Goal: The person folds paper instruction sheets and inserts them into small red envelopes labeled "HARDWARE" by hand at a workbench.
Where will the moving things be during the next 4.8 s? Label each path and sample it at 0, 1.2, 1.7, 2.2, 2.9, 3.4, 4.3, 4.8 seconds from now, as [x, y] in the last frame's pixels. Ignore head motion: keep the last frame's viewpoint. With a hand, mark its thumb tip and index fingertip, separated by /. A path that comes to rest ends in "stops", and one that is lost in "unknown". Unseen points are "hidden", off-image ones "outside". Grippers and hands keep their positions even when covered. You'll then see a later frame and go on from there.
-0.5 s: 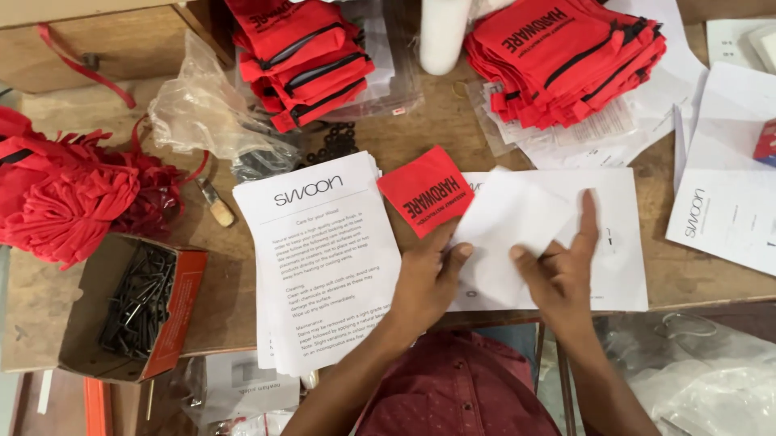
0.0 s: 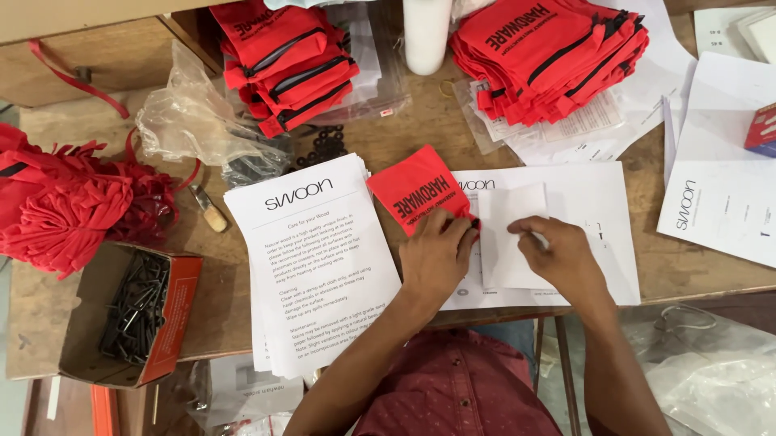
red HARDWARE zip pouch: [423, 195] [443, 206] [436, 203] [433, 197] [444, 194] [445, 197] [439, 199] [454, 196]
folded white instruction sheet: [512, 235] [512, 235] [529, 284] [488, 279] [486, 285] [486, 286] [483, 284] [488, 273]
left hand: [474, 235]/[465, 227] [442, 255]/[439, 243] [462, 239]/[457, 235] [467, 237]/[466, 224] [480, 230]/[487, 219] [472, 259]/[485, 233] [464, 258]/[482, 219] [479, 256]/[494, 239]
right hand: [522, 238]/[513, 227] [498, 224]/[495, 225] [536, 281]/[542, 252] [495, 268]/[511, 222] [499, 268]/[514, 208] [491, 249]/[508, 211] [483, 269]/[510, 212] [519, 290]/[507, 282]

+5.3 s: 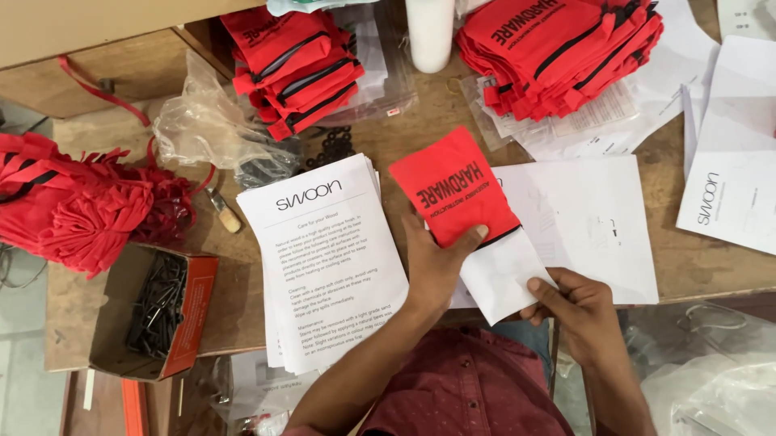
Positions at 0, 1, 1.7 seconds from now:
red HARDWARE zip pouch: [455, 194] [434, 189] [456, 179]
folded white instruction sheet: [498, 264] [492, 277] [508, 245]
left hand: [482, 227]/[432, 193] [484, 247]/[485, 232] [470, 232]/[420, 200]
right hand: [536, 284]/[526, 276] [510, 281]/[510, 254] [532, 255]/[534, 245]

